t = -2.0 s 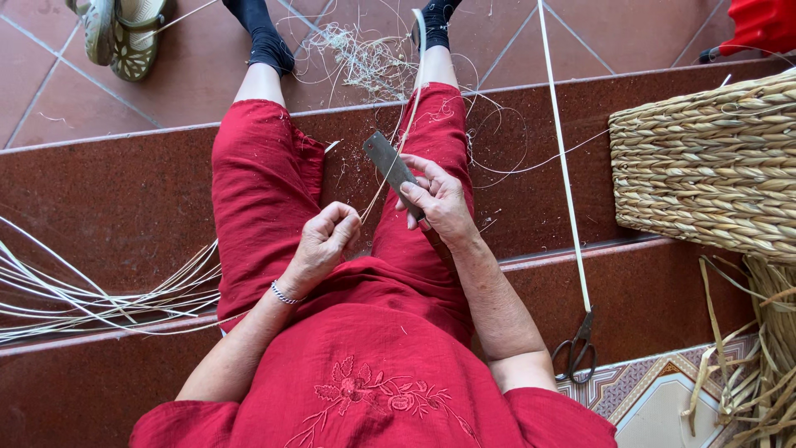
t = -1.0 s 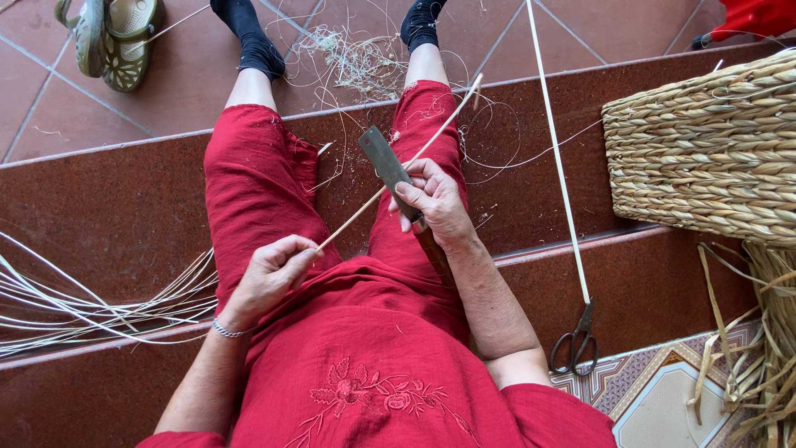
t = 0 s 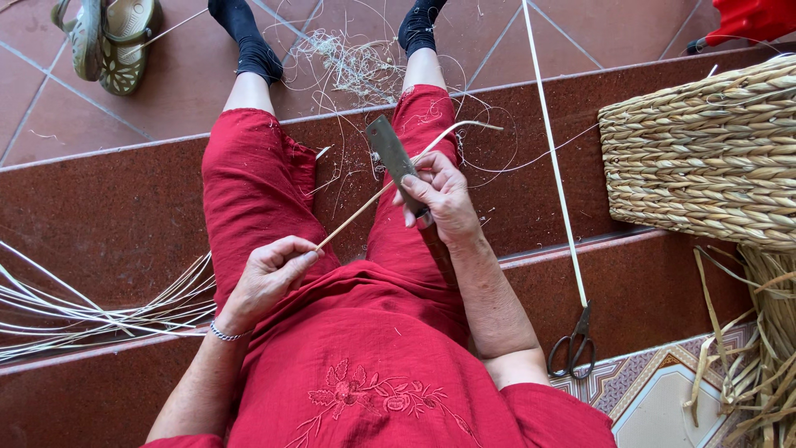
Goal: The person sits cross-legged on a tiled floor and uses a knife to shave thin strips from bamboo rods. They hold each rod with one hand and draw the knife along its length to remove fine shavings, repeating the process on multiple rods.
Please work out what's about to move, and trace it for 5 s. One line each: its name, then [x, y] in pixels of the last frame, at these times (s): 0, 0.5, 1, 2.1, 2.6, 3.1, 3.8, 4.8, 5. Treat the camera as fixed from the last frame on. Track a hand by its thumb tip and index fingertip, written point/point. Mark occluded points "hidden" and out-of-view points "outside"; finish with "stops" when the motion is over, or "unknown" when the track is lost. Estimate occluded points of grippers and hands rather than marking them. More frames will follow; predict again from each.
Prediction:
knife with wooden handle: [412, 197] [443, 182] [461, 180] [428, 203] [360, 234] [400, 204] [458, 167] [434, 194] [444, 188]
thin bamboo strip: [330, 238] [319, 244] [314, 249] [296, 194] [353, 197] [342, 223] [313, 252] hidden hidden
left hand: [312, 258]/[320, 254] [293, 268]/[301, 264] [283, 274]/[293, 272] [287, 213]/[286, 210] [328, 230]/[338, 229] [319, 252]/[327, 253] [291, 275]/[299, 269] [20, 178]/[11, 173] outside
right hand: [408, 177]/[410, 168] [442, 160]/[446, 152] [459, 155]/[462, 146] [425, 182]/[412, 161] [353, 221]/[344, 209] [393, 185]/[390, 176] [455, 149]/[454, 142] [431, 155]/[422, 154] [433, 148]/[421, 145]

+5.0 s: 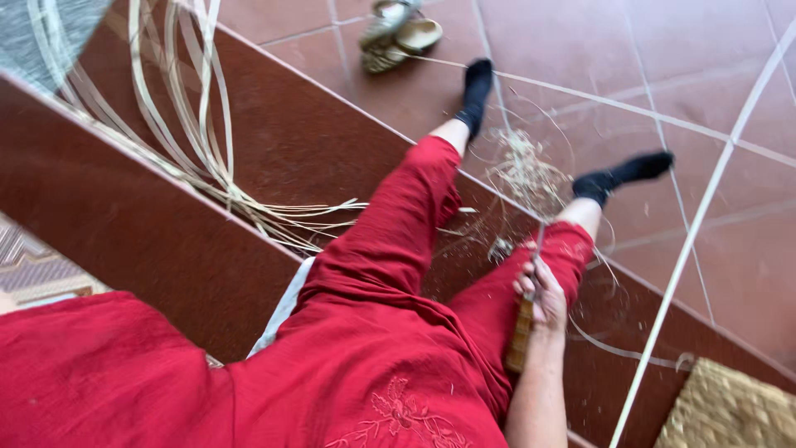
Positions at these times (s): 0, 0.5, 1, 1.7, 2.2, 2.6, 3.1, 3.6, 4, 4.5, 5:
knife with wooden handle: [527, 299] [525, 291] [520, 284] [495, 295] [480, 386] [468, 397] [487, 340] [504, 329] [515, 339] [498, 341] [536, 338]
thin bamboo strip: [647, 112] [647, 112] [647, 112] [647, 112] [647, 112] [518, 62] [597, 186] [669, 236] [608, 255] [592, 264] [578, 267]
left hand: [247, 91]/[247, 77] [102, 86]/[89, 57] [239, 214]/[242, 213] [351, 114]/[357, 112] [305, 99]/[306, 93] [313, 101]/[319, 99] [385, 252]/[393, 250] [470, 283]/[478, 278] [460, 298]/[465, 301] [451, 309]/[458, 306] [405, 309]/[418, 306]
right hand: [541, 264]/[534, 255] [530, 251]/[524, 246] [523, 243]/[518, 240] [505, 257]/[496, 243] [488, 381]/[483, 348] [475, 367]/[464, 340] [497, 308]/[488, 280] [511, 304]/[511, 274] [521, 312]/[517, 284] [500, 316]/[494, 302] [543, 308]/[538, 296]

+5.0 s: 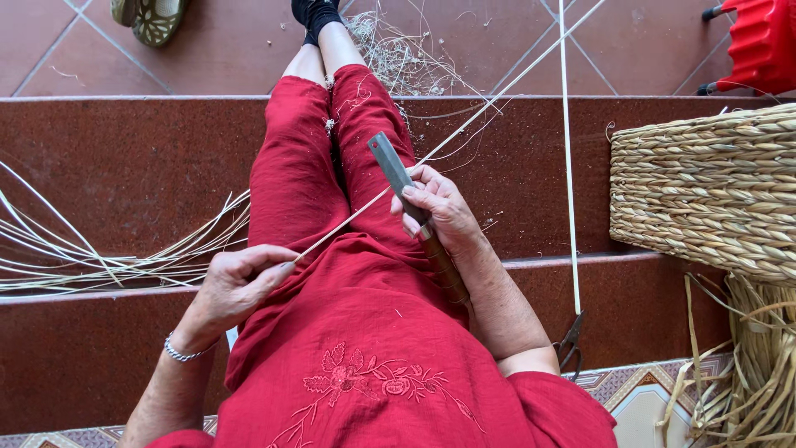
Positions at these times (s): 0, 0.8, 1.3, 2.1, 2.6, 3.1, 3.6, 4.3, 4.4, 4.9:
knife with wooden handle: [419, 218] [377, 207] [368, 221] [369, 223] [401, 204] [419, 188] [362, 226] [379, 214] [391, 208] [388, 211]
thin bamboo strip: [466, 122] [417, 122] [372, 157] [371, 156] [354, 182] [311, 208] [318, 199] [311, 210] [312, 212] [334, 195]
left hand: [285, 268]/[298, 257] [296, 252]/[285, 228] [309, 217]/[310, 209] [300, 222]/[302, 213] [250, 264]/[256, 250] [199, 281]/[206, 265] [311, 213]/[311, 205] [297, 230]/[295, 219] [291, 237]/[291, 224] [297, 198]/[299, 204]
right hand: [409, 188]/[403, 180] [364, 178]/[361, 169] [352, 189]/[347, 180] [349, 193]/[344, 183] [394, 167]/[391, 159] [412, 153]/[408, 142] [349, 195]/[342, 183] [365, 182]/[361, 174] [377, 174]/[375, 168] [377, 179]/[375, 169]

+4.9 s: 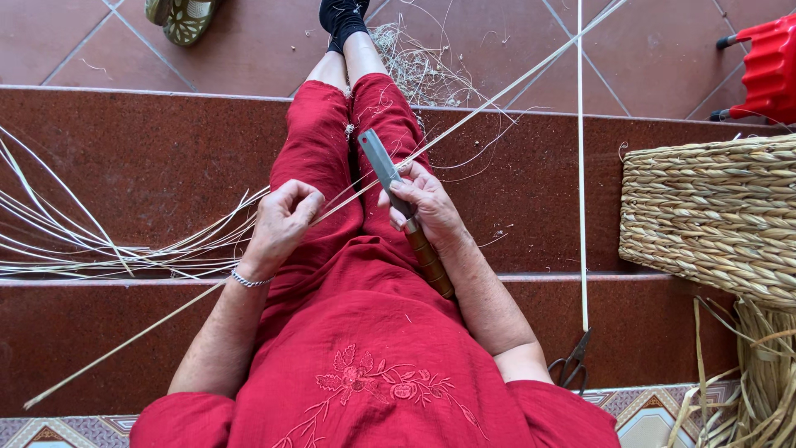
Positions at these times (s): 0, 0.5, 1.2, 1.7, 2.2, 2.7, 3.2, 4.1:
knife with wooden handle: [405, 214] [400, 222] [421, 226] [412, 221] [434, 209] [462, 197] [457, 200] [405, 217]
thin bamboo strip: [354, 195] [357, 185] [370, 206] [362, 202] [354, 210] [350, 209] [366, 208] [366, 196]
left hand: [318, 197]/[319, 203] [339, 200]/[341, 199] [334, 187]/[337, 180] [328, 217]/[326, 217] [308, 232]/[306, 230] [273, 238]/[272, 236] [275, 170]/[284, 185] [355, 207]/[354, 201]
right hand: [397, 183]/[395, 173] [392, 190]/[391, 183] [412, 191]/[401, 175] [404, 189]/[394, 181] [429, 176]/[424, 172] [465, 164]/[463, 163] [455, 169]/[454, 165] [397, 186]/[391, 179]

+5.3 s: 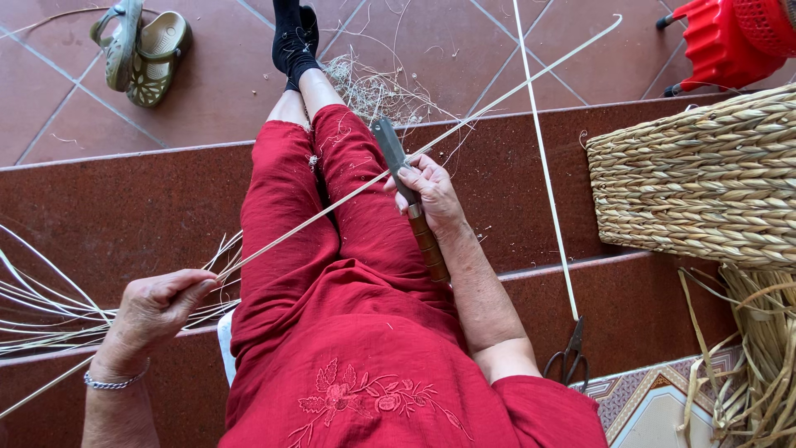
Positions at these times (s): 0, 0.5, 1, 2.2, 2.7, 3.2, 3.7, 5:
knife with wooden handle: [409, 199] [382, 211] [385, 213] [401, 215] [435, 194] [373, 229] [436, 192] [468, 188]
thin bamboo strip: [292, 233] [303, 225] [312, 225] [294, 237] [253, 241] [306, 211] [247, 229] [280, 218]
left hand: [210, 290]/[212, 275] [271, 257]/[273, 245] [302, 240]/[302, 232] [276, 258]/[277, 248] [193, 275]/[198, 263] [301, 213]/[300, 207] [209, 247]/[214, 240] [262, 228]/[266, 218]
right hand: [406, 168]/[403, 166] [375, 178]/[373, 174] [374, 181]/[372, 176] [392, 178]/[389, 173] [435, 159]/[434, 153] [361, 199]/[358, 189] [438, 158]/[438, 150] [473, 153]/[474, 145]

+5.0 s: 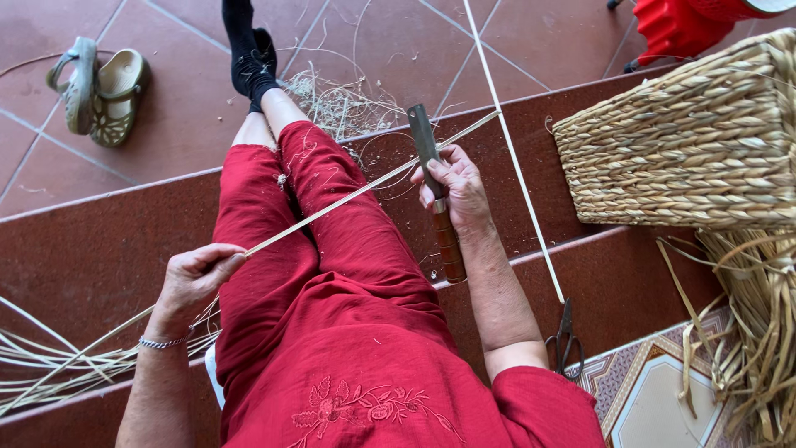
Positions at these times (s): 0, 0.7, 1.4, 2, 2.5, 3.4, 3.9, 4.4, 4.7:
knife with wooden handle: [437, 194] [510, 192] [454, 225] [450, 204] [462, 208] [468, 200] [406, 222] [408, 222] [417, 210]
thin bamboo strip: [255, 249] [244, 211] [165, 217] [104, 270] [133, 281] [132, 299] [123, 350] [106, 352] [100, 294]
left hand: [241, 261]/[244, 251] [242, 220]/[240, 210] [278, 193]/[270, 189] [219, 235]/[212, 235] [228, 247]/[218, 253] [209, 260]/[204, 262] [370, 230]/[370, 219] [363, 220]/[366, 213] [341, 193]/[342, 186]
right hand: [435, 160]/[435, 152] [525, 160]/[516, 152] [447, 194]/[428, 188] [443, 198]/[444, 181] [490, 165]/[448, 162] [455, 172]/[447, 166] [384, 201]/[381, 185] [383, 206]/[383, 201] [400, 190]/[391, 186]

